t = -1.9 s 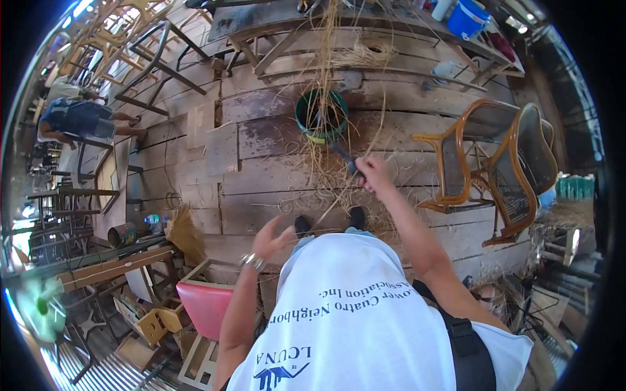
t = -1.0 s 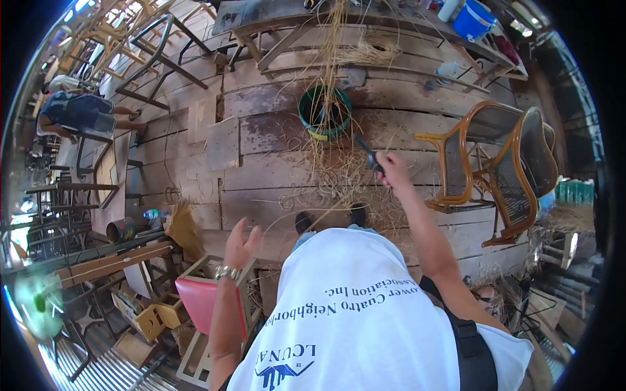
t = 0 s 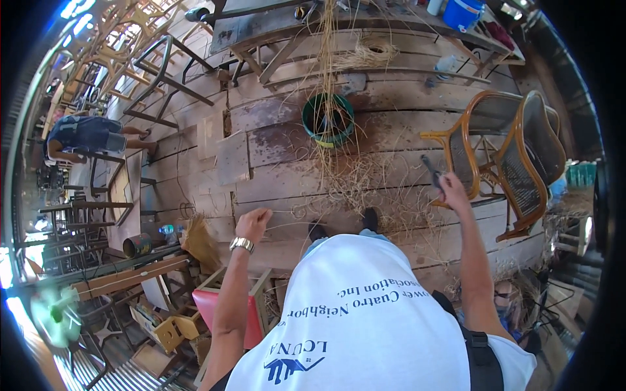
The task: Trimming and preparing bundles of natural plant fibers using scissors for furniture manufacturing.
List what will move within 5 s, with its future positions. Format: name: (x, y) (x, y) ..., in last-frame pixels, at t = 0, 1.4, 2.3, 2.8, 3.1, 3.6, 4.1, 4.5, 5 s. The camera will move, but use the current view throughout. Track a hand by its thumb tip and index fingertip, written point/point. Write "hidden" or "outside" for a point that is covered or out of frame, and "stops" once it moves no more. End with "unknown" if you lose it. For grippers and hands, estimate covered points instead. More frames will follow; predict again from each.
black-handled cutting tool: (432, 174) (315, 190) (331, 175) (347, 173) (357, 152) (307, 208) (343, 157) (326, 190) (396, 139)
long thin rattan strip: (352, 195) (334, 176) (339, 191) (334, 208) (332, 223) (321, 187) (327, 215) (344, 175) (340, 212)
left hand: (269, 213)/(268, 213) (331, 195)/(330, 210) (317, 212)/(311, 208) (302, 246)/(295, 255) (258, 303)/(253, 299) (317, 217)/(315, 225) (275, 293)/(257, 281) (333, 198)/(330, 201) (269, 282)/(267, 289)
right hand: (441, 177)/(441, 182) (327, 192)/(335, 199) (341, 173)/(345, 181) (357, 171)/(359, 179) (367, 150)/(373, 160) (316, 204)/(325, 209) (350, 153)/(357, 162) (336, 187)/(344, 195) (402, 135)/(403, 146)

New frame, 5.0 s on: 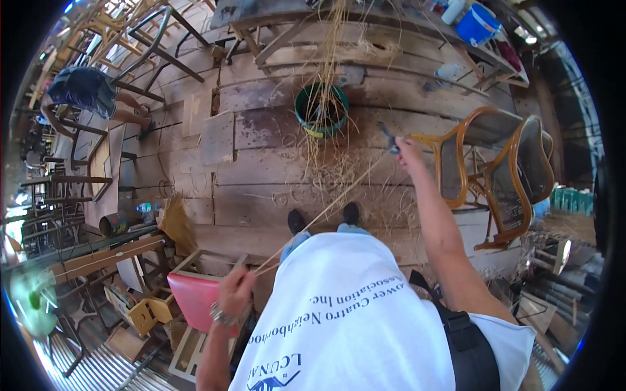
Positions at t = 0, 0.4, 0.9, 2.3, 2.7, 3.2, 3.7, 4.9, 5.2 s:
black-handled cutting tool: (390, 140) (350, 169) (352, 171) (443, 182) (399, 212) (322, 195) (355, 162) (518, 170) (545, 181)
long thin rattan strip: (328, 208) (329, 206) (342, 195) (244, 213) (228, 215) (315, 192) (310, 199) (358, 203) (320, 207)
left hand: (251, 275)/(249, 282) (271, 243)/(259, 233) (330, 209)/(325, 216) (209, 204)/(210, 199) (188, 199)/(189, 194) (311, 194)/(315, 195) (299, 192)/(296, 190) (240, 227)/(240, 231) (168, 232)/(167, 235)
right hand: (397, 136)/(397, 147) (358, 165)/(362, 176) (361, 169)/(363, 177) (451, 181)/(452, 188) (408, 212)/(410, 216) (336, 191)/(337, 196) (367, 160)/(367, 167) (525, 173)/(516, 180) (548, 185)/(539, 192)

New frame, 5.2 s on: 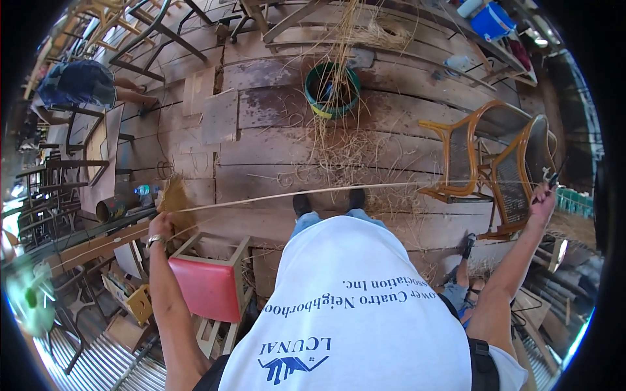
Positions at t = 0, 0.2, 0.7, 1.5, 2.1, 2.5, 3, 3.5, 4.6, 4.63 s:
black-handled cutting tool: (552, 180) (524, 172) (453, 149) (326, 153) (359, 129) (400, 180) (469, 150) (483, 174) hidden hidden
long thin rattan strip: (342, 188) (336, 173) (357, 170) (321, 161) (336, 143) (343, 171) (412, 179) (451, 172) outside outside
left hand: (169, 214)/(168, 217) (141, 213)/(146, 216) (272, 163)/(272, 161) (309, 161)/(310, 164) (309, 140)/(313, 140) (275, 144)/(277, 149) (362, 187)/(373, 192) (403, 168)/(403, 172) unknown
right hand: (555, 184)/(546, 189) (532, 169)/(526, 172) (466, 151)/(459, 158) (349, 144)/(348, 154) (374, 126)/(368, 134) (416, 179)/(410, 187) (474, 159)/(467, 166) (494, 187)/(486, 191) (474, 201)/(469, 203) (476, 197)/(471, 199)

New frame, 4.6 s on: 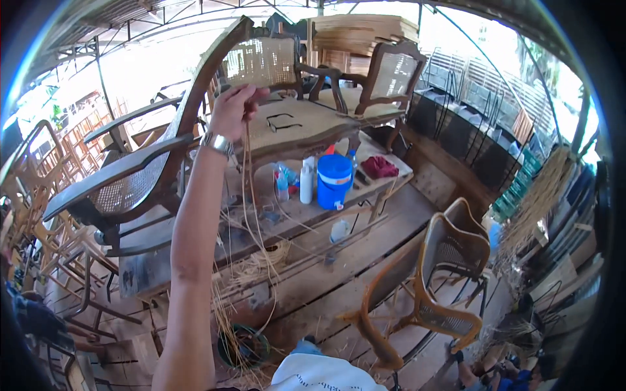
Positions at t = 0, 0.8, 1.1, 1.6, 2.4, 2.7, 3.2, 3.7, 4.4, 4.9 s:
black-handled cutting tool: hidden (390, 364) (392, 375) (391, 377) (389, 378) (387, 350) (376, 374) (354, 385) outside outside
long thin rattan strip: (249, 203) (246, 178) (244, 184) (257, 166) (261, 207) (271, 216) hidden hidden hidden hidden
left hand: (251, 87)/(257, 87) (243, 124)/(248, 129) (242, 134)/(246, 141) (259, 176)/(260, 183) (272, 232)/(267, 235) (262, 265)/(262, 269) unknown
right hand: (410, 363)/(407, 365) (395, 352)/(392, 354) (402, 363)/(399, 368) (401, 379)/(398, 383) (400, 378)/(397, 382) (395, 351)/(395, 356) (384, 371)/(386, 374) (361, 382)/(364, 386) outside outside

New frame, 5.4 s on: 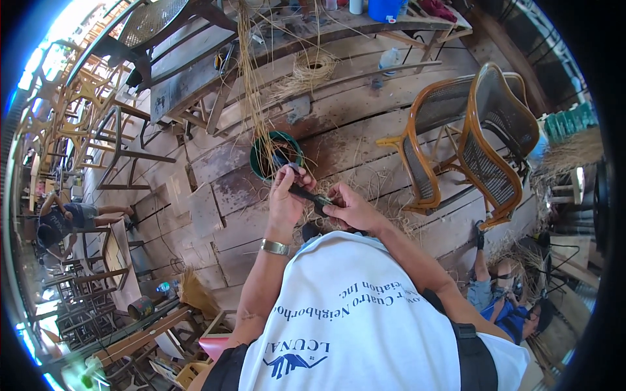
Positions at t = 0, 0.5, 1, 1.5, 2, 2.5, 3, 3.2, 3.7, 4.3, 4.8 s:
black-handled cutting tool: (313, 198) (324, 209) (316, 212) (324, 207) (323, 188) (332, 196) (338, 204) (338, 199) (345, 203) (417, 270) (404, 296)
left hand: (285, 169)/(287, 170) (292, 169)/(294, 172) (292, 171)/(292, 173) (298, 171)/(299, 172) (295, 190)/(294, 189) (314, 189)/(314, 187) (338, 198)/(341, 191) (340, 203)/(343, 190) (346, 210)/(351, 198) (288, 190)/(289, 191) (266, 177)/(255, 174)
right hand: (327, 208)/(330, 202) (376, 205)/(378, 198) (390, 262)/(390, 252) (348, 197)/(344, 205) (339, 193)/(340, 201) (342, 197)/(347, 202) (345, 197)/(344, 204) (347, 195)/(346, 204) (350, 203)/(350, 210) (420, 268)/(421, 276) (408, 295)/(407, 299)

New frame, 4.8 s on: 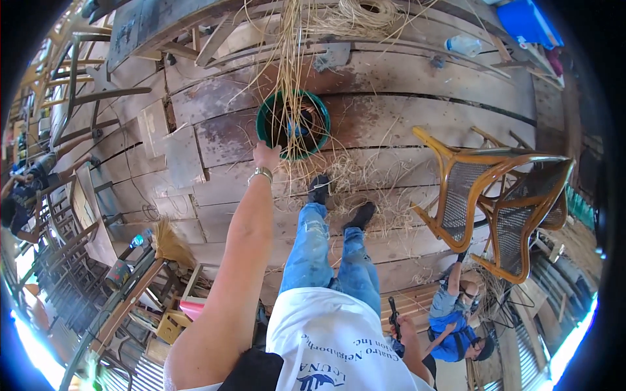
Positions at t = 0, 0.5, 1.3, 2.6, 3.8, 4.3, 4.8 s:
black-handled cutting tool: (394, 318) (391, 310) (279, 267) (401, 282) (388, 293) (306, 333) (395, 304)
long thin rattan strip: hidden hidden hidden (288, 79) (291, 263) (317, 340) (321, 330)
left hand: (279, 150)/(263, 139) (320, 204)/(318, 209) (357, 292)/(358, 288) (294, 89)/(293, 89) (277, 327)/(278, 327) (307, 345)/(307, 341) (252, 335)/(253, 334)
right hand: (398, 318)/(396, 321) (395, 311)/(391, 315) (291, 268)/(298, 265) (405, 286)/(402, 293) (394, 295)/(394, 298) (324, 335)/(328, 332) (404, 306)/(405, 308)

